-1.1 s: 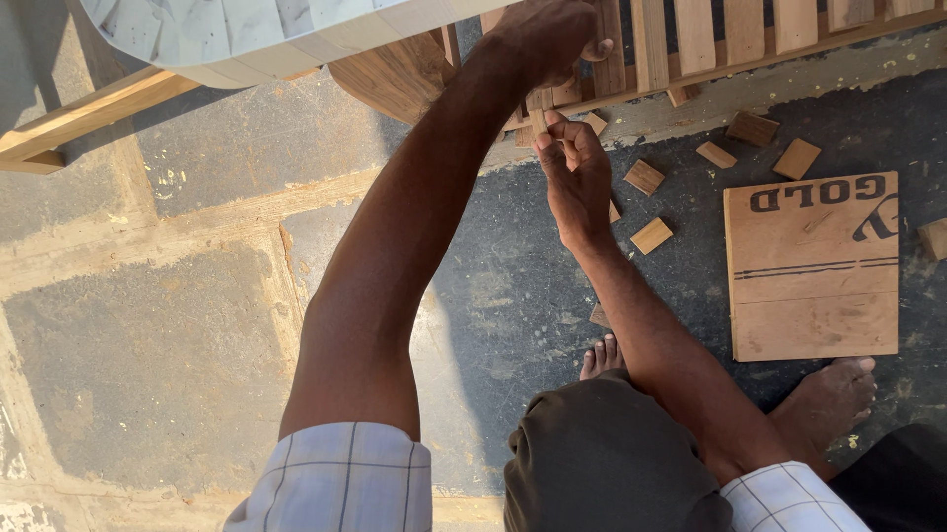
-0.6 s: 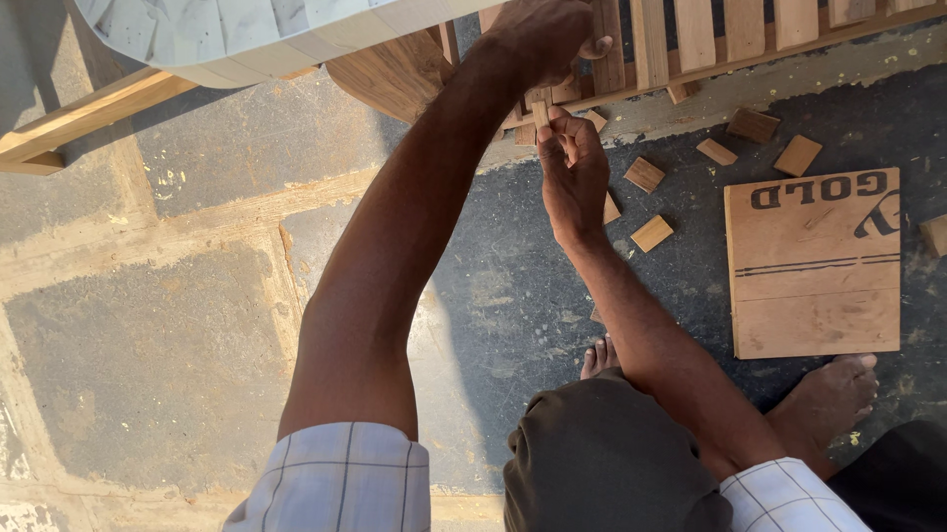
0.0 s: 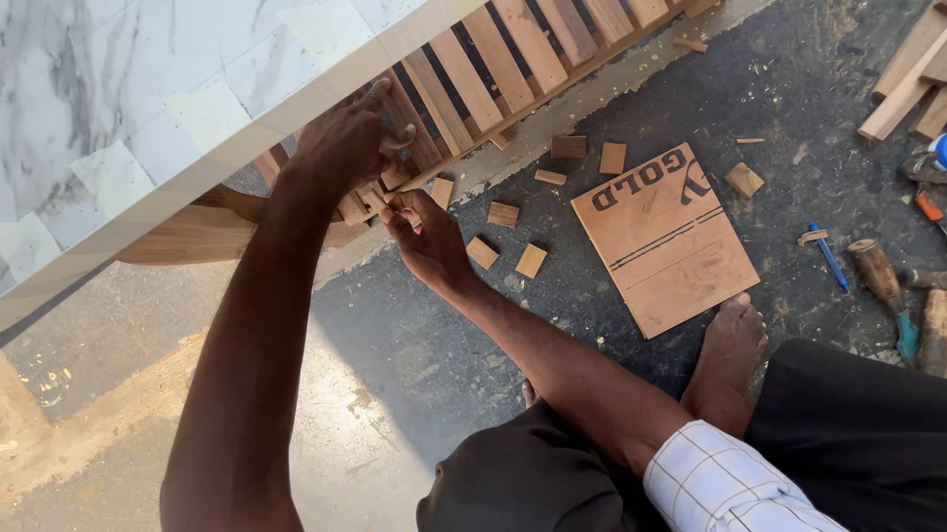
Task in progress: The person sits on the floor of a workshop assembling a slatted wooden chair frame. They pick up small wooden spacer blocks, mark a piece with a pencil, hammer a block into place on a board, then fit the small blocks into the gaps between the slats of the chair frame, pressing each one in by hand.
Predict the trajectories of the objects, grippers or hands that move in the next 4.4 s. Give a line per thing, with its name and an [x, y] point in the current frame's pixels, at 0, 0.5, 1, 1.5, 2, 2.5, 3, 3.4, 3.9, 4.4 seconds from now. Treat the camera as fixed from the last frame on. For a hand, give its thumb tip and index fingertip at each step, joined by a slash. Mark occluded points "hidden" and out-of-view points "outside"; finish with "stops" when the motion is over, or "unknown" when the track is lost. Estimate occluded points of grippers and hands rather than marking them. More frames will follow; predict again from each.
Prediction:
small thin wooden spacer block: [376, 202] [386, 194] [386, 187] [386, 185] [611, 236] [715, 272] [694, 261] [694, 261] hidden hidden
wooden-handled chisel with teal wrap: [886, 290] [886, 290] [886, 290] [886, 290] [886, 290] [886, 290] [886, 290] [852, 273] outside outside
left hand: [383, 170]/[413, 137] [415, 133]/[415, 119] [414, 129]/[417, 113] [411, 135]/[411, 113] [381, 146]/[420, 127] [450, 172]/[464, 160] [604, 261]/[609, 236] [718, 253]/[716, 218] [925, 272]/[889, 187] [944, 194]/[914, 187]
right hand: [376, 206]/[383, 196] [400, 201]/[405, 202] [401, 191]/[406, 197] [401, 191]/[404, 198] [629, 243]/[634, 233] [713, 279]/[713, 276] [747, 250]/[754, 238] [825, 291]/[855, 285] [914, 232]/[897, 203] [897, 290]/[945, 278]

